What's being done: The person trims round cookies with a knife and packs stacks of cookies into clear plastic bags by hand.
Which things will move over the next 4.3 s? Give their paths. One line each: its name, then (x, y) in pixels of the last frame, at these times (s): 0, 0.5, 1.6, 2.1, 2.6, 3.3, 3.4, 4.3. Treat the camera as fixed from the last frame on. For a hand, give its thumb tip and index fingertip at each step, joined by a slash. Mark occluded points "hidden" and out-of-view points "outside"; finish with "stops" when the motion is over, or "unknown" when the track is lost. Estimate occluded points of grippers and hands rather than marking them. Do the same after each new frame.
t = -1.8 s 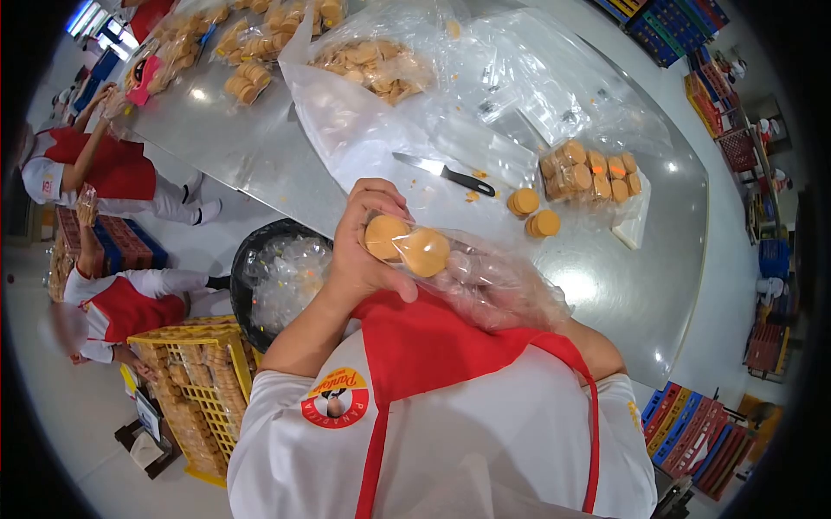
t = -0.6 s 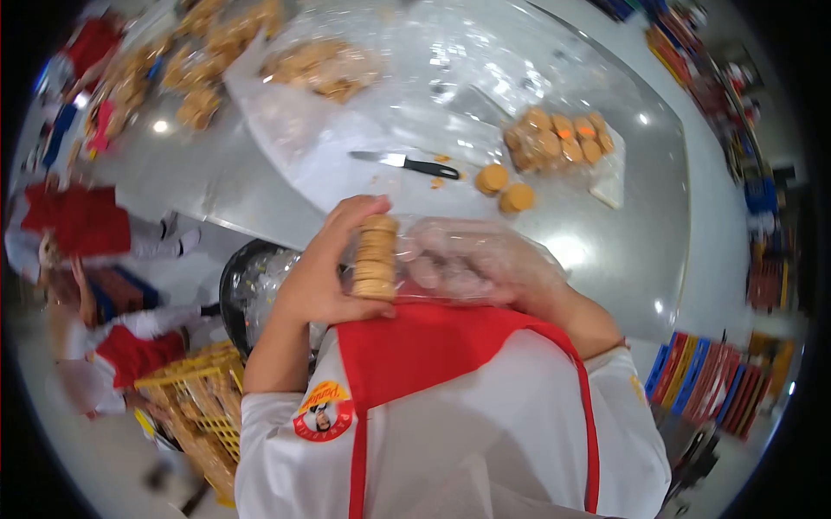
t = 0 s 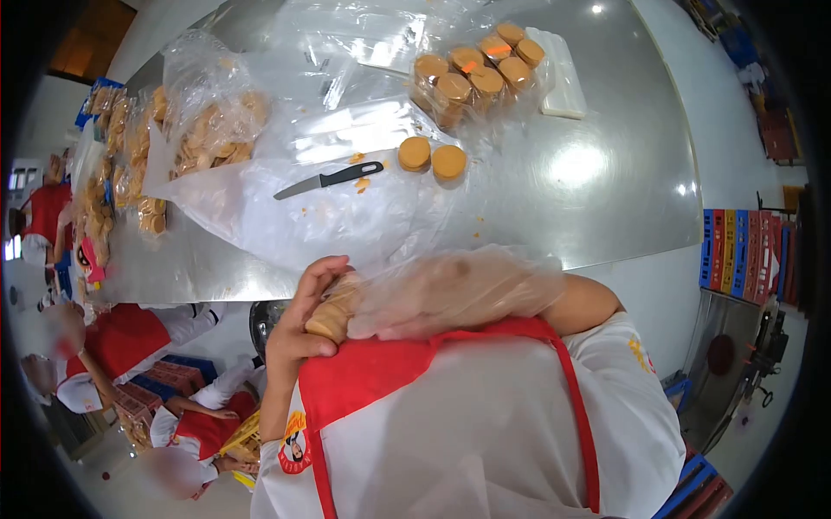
clear plastic bag of stacked cookies: (351, 306) (286, 291) (288, 308) (294, 301) (274, 331) (272, 351) (254, 347) (273, 342)
stack of round cookies: (448, 162) (443, 161) (374, 174) (363, 264) (325, 314) (283, 349) (261, 344) (289, 339)
left hand: (336, 354)/(340, 258) (237, 313)/(267, 240) (323, 343)/(252, 264) (319, 344)/(236, 274) (323, 355)/(201, 319) (226, 361)/(197, 258) (209, 356)/(193, 262) (218, 350)/(221, 247)
right hand: (404, 327)/(384, 319) (435, 179)/(444, 155) (360, 202)/(352, 137) (368, 302)/(326, 246) (350, 352)/(261, 299) (505, 144)/(464, 128) (442, 124)/(434, 120) (405, 160)/(411, 136)

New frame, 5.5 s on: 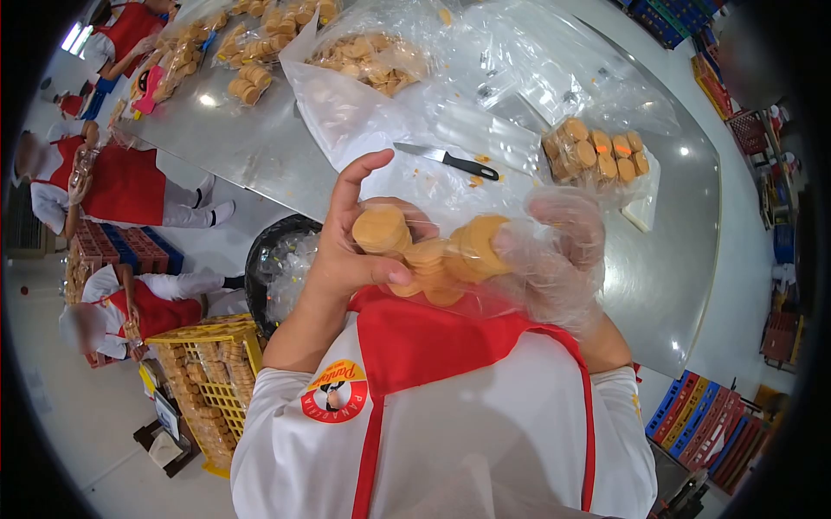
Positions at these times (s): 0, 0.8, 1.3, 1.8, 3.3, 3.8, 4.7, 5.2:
clear plastic bag of stacked cookies: (428, 257) (425, 249) (419, 272) (406, 279) (464, 291) (477, 148) (513, 153) (495, 112)
stack of round cookies: (435, 270) (444, 277) (436, 289) (425, 293) (491, 282) (508, 193) (532, 197) (526, 107)
stack of round cookies: (480, 248) (442, 234) (427, 249) (415, 256) (441, 272) (507, 114) (537, 125) (498, 149)
left hand: (414, 280)/(385, 152) (430, 266)/(402, 162) (395, 263)/(413, 228) (388, 265)/(400, 241) (445, 187)/(455, 198) (521, 294)/(353, 39) (547, 243)/(401, 29) (501, 162)/(437, 56)
right hand: (482, 271)/(492, 243) (473, 245)/(474, 223) (485, 237)/(458, 238) (458, 242)/(433, 242) (459, 238)/(455, 244) (602, 111)/(515, 104) (595, 164)/(563, 177) (588, 205)/(590, 163)

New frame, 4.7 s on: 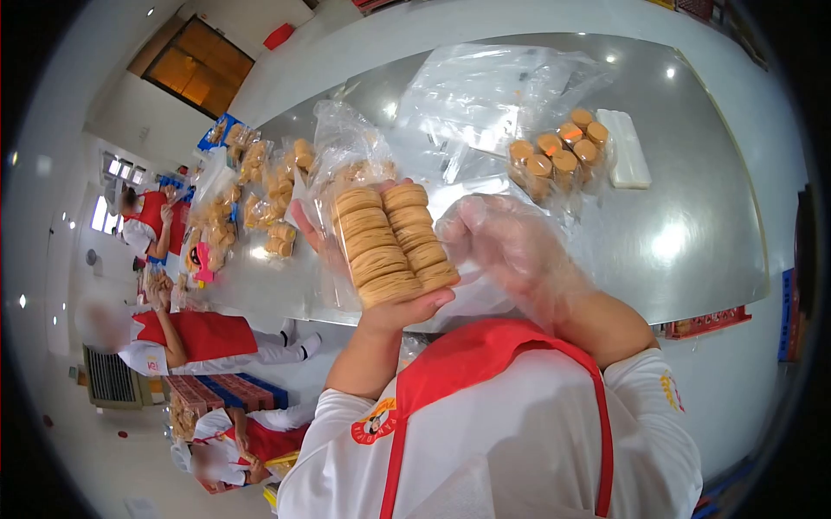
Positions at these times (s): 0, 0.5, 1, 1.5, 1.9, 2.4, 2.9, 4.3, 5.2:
clear plastic bag of stacked cookies: (395, 243) (372, 226) (402, 255) (416, 304) (420, 335) (418, 358) (432, 332) (599, 345) outside
stack of round cookies: (426, 261) (389, 208) (428, 268) (441, 309) (442, 328) (438, 344) (453, 328) hidden hidden
stack of round cookies: (408, 211) (390, 243) (411, 234) (414, 279) (410, 315) (401, 343) (415, 313) hidden hidden
left hand: (440, 287)/(308, 206) (388, 254)/(349, 196) (399, 285)/(364, 232) (423, 344)/(399, 276) (382, 308)/(403, 292) (395, 274)/(407, 287) (420, 320)/(411, 286) (594, 360)/(599, 301) (496, 505)/(500, 497)
right hand: (467, 204)/(454, 228) (453, 246)/(443, 215) (437, 220)/(431, 214) (434, 245)/(426, 244) (422, 264)/(430, 287) (396, 303)/(405, 316) (418, 286)/(451, 292) (633, 307)/(608, 312) outside

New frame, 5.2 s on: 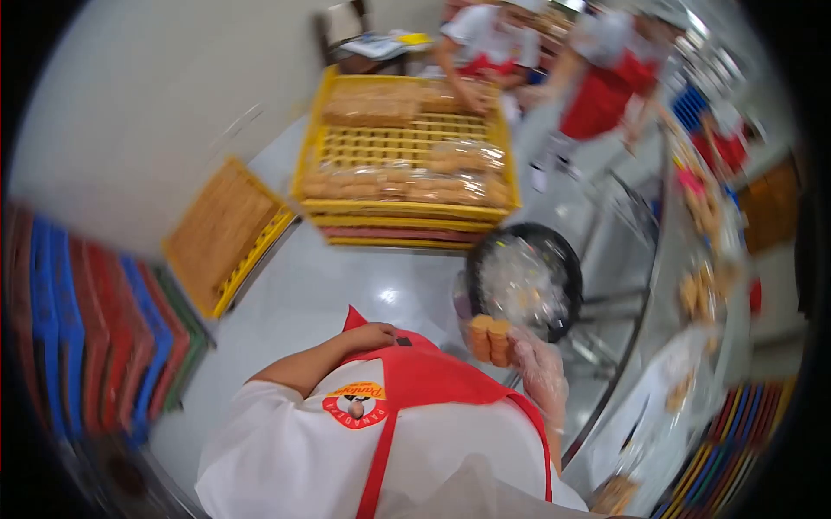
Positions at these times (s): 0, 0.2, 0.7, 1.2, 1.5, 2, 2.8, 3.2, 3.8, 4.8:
clear plastic bag of stacked cookies: (491, 339) (441, 309) (250, 255) (192, 278) (205, 284) (218, 293) hidden hidden hidden hidden
left hand: (394, 341)/(397, 345) (360, 353)/(368, 352) (306, 361)/(312, 359) (238, 371)/(247, 370) (237, 367)/(248, 369) (230, 344)/(242, 347) (218, 362)/(230, 365) (315, 389)/(327, 386) (402, 381)/(399, 367) (508, 354)/(504, 348)
right hand: (521, 343)/(512, 337) (466, 298)/(461, 299) (251, 226)/(258, 240) (186, 263)/(192, 269) (199, 277)/(206, 279) (221, 296)/(222, 291) (246, 230)/(249, 229) (211, 335)/(214, 334) outside (595, 518)/outside

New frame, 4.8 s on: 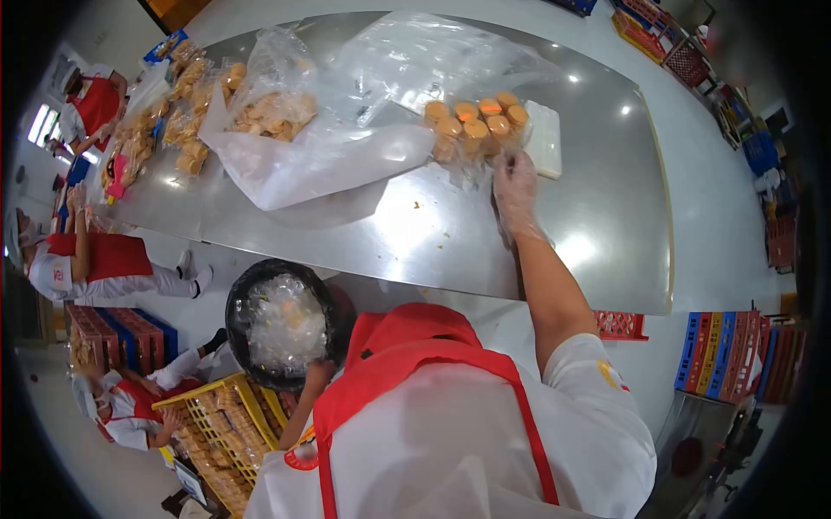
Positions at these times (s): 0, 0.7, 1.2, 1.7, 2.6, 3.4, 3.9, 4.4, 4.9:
black-handled knife: hidden hidden hidden (327, 166) (579, 179) (568, 177) (480, 158) (493, 137) (485, 149)
cookie pack with orange sticker: (440, 126) (440, 126) (440, 126) (440, 126) (440, 126) (430, 171) (423, 187) (416, 160) (401, 162)
translucent white plastic sheet: (318, 162) (318, 162) (302, 164) (308, 197) (368, 175) stops
left hand: (335, 364)/(333, 368) (315, 243)/(312, 243) (251, 184)/(246, 187) (250, 187)/(246, 189) (420, 148)/(443, 136) (429, 120)/(421, 114) (392, 92)/(391, 97) (427, 202)/(379, 130) (425, 205)/(370, 127)
right hand: (500, 159)/(507, 155) (496, 160)/(498, 162) (361, 110)/(357, 94) (341, 164)/(342, 161) (566, 179)/(566, 179) (557, 178)/(557, 182) (479, 153)/(438, 159) (487, 127)/(443, 130) (461, 160)/(436, 136)

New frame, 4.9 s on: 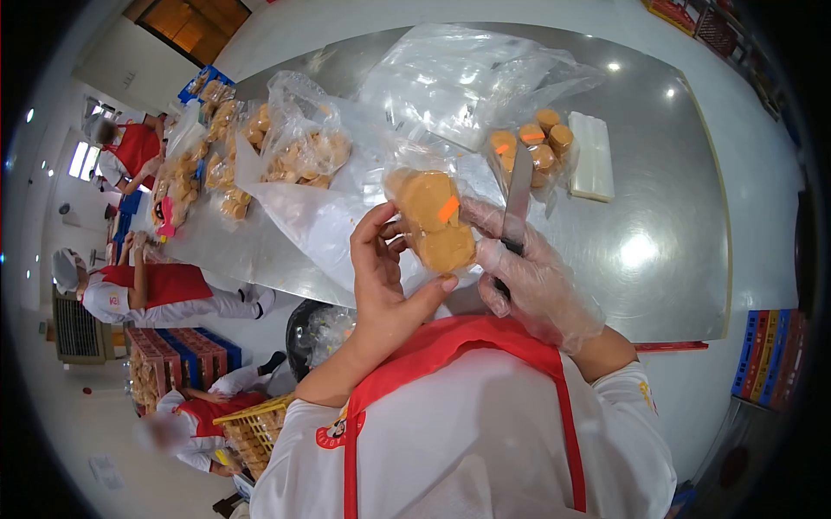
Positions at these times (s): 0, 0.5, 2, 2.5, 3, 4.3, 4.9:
black-handled knife: (514, 218) (506, 224) (533, 211) (473, 242) (451, 257) (444, 236) (422, 247)
cookie pack with orange sticker: (432, 219) (420, 220) (437, 261) (406, 248) (410, 269) (411, 248) (402, 231)
left hand: (453, 283)/(385, 203) (449, 281)/(383, 203) (366, 275)/(418, 235) (408, 270)/(390, 238) (412, 272)/(409, 251) (393, 246)/(387, 241) (389, 227)/(384, 227)
right hand: (485, 240)/(460, 203) (474, 260)/(448, 215) (488, 231)/(489, 225) (456, 240)/(455, 235) (442, 259)/(436, 250) (448, 263)/(443, 220) (439, 273)/(427, 235)

